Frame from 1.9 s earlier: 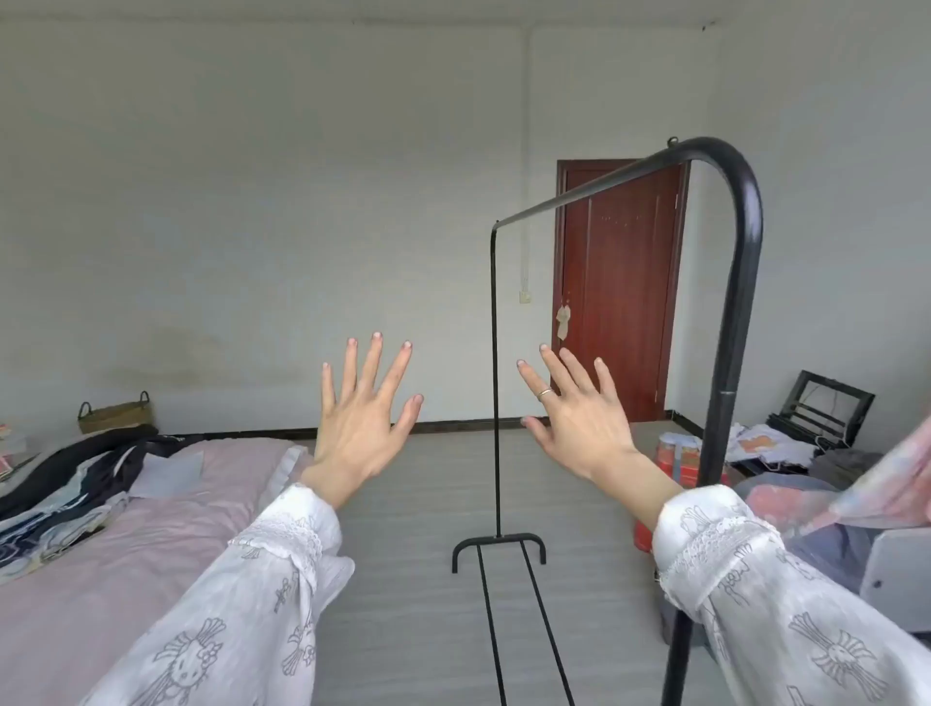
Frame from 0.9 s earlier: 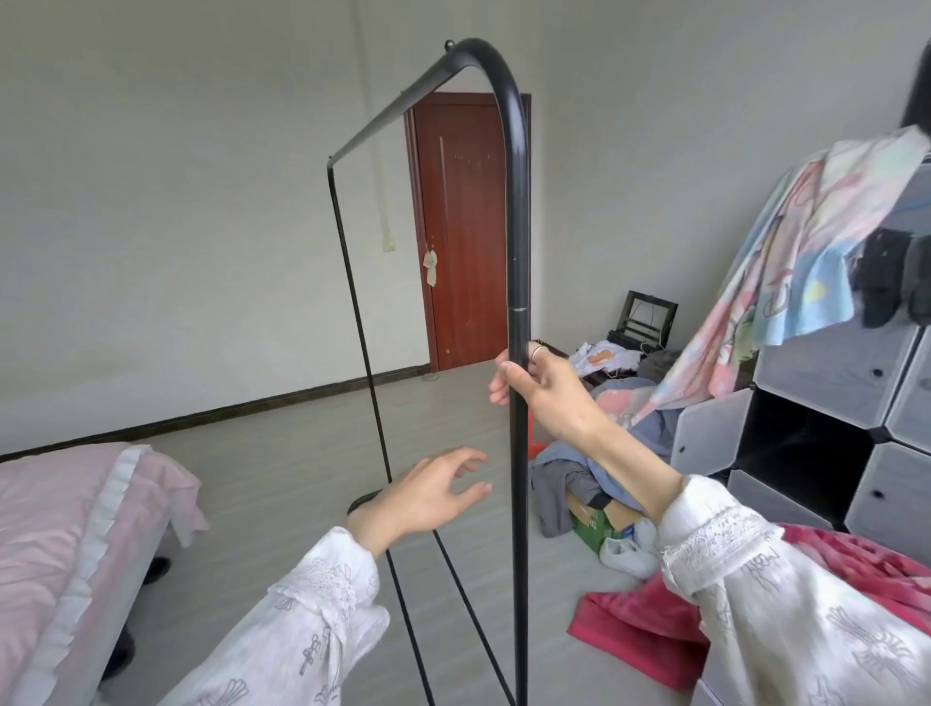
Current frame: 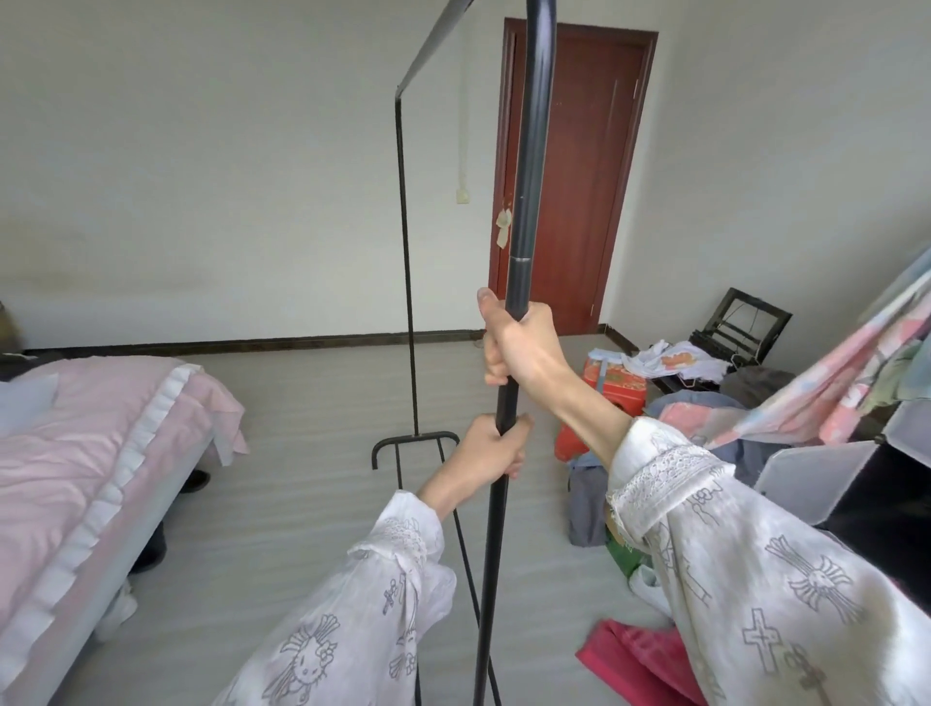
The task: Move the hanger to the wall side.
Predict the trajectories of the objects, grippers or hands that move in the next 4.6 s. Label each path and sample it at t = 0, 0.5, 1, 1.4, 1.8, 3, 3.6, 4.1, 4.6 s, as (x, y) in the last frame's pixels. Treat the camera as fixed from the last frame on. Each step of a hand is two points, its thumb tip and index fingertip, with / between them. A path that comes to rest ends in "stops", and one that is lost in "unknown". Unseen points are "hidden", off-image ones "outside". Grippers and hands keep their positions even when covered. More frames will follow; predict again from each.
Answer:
black metal clothes rack: (508, 399) (452, 327) (423, 283) (419, 259) (412, 244) (388, 216) (397, 210) (417, 205) (460, 203)
left hand: (531, 414)/(512, 436) (468, 340)/(456, 356) (435, 296)/(431, 309) (425, 271)/(426, 280) (417, 255)/(418, 264) (390, 226)/(393, 230) (398, 220)/(399, 222) (418, 213)/(420, 219) (459, 212)/(463, 216)
right hand: (480, 293)/(503, 327) (430, 249)/(446, 271) (407, 223)/(418, 238) (402, 213)/(416, 222) (397, 205)/(410, 212) (374, 190)/(385, 193) (385, 186)/(395, 188) (407, 182)/(416, 185) (450, 182)/(460, 185)

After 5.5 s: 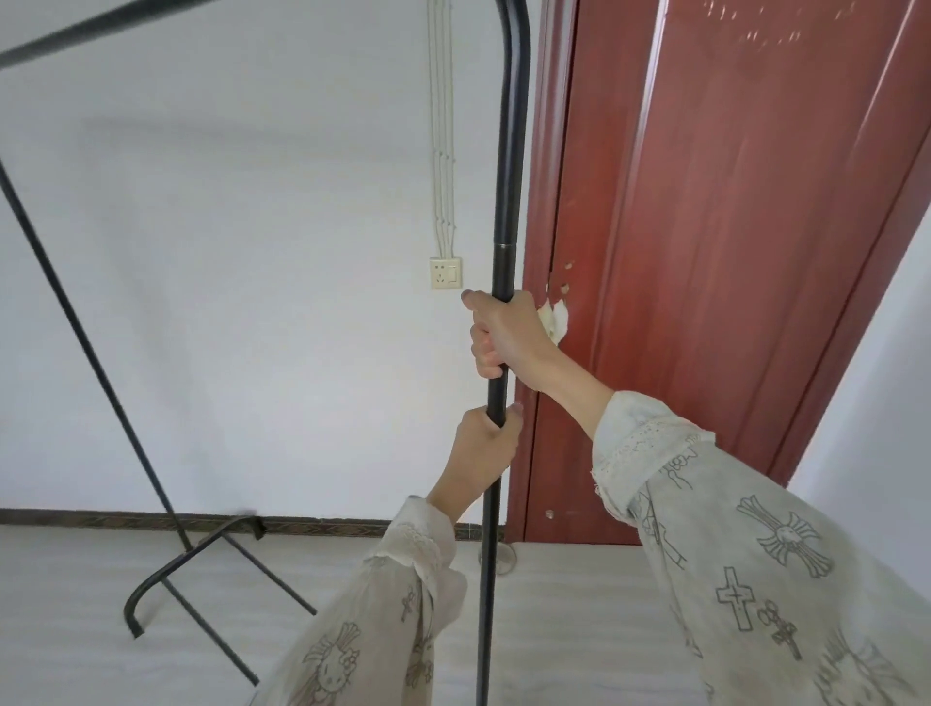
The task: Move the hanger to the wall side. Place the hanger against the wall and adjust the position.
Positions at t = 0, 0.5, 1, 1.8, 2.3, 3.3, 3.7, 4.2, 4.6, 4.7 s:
black metal clothes rack: (498, 393) (574, 325) (574, 295) (533, 275) (522, 279) (385, 275) (315, 269) (203, 263) (112, 261) (85, 260)
left hand: (518, 405)/(504, 436) (586, 342)/(578, 351) (572, 318)/(572, 321) (507, 302)/(517, 303) (481, 308)/(499, 312) (373, 308)/(366, 305) (308, 298)/(300, 297) (201, 294)/(195, 294) (116, 291)/(113, 290) (92, 291)/(91, 289)
right hand: (469, 312)/(506, 319) (559, 261)/(593, 267) (555, 249)/(582, 249) (499, 240)/(529, 247) (482, 250)/(511, 255) (340, 249)/(369, 247) (268, 240)/(294, 243) (153, 236)/(178, 238) (59, 235)/(88, 238) (33, 234)/(61, 238)

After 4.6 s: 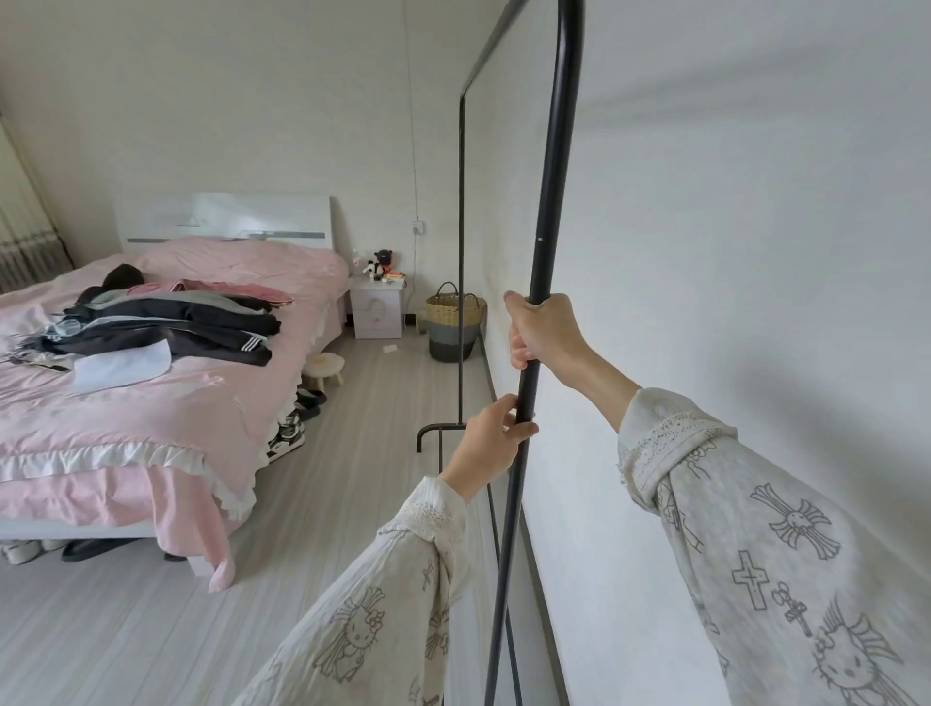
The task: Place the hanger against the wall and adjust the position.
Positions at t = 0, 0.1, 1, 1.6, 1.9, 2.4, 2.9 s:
black metal clothes rack: (528, 386) (515, 354) (486, 254) (474, 234) (474, 233) (478, 227) (481, 200)
left hand: (533, 421)/(530, 417) (523, 392)/(520, 390) (492, 281)/(491, 278) (482, 260)/(479, 256) (482, 259)/(480, 255) (479, 259)/(479, 257) (475, 156)/(473, 131)
right hand: (506, 298)/(529, 322) (498, 280)/(516, 301) (482, 216)/(491, 221) (471, 205)/(478, 209) (470, 206)/(478, 210) (469, 197)/(471, 214) (515, 147)/(510, 145)

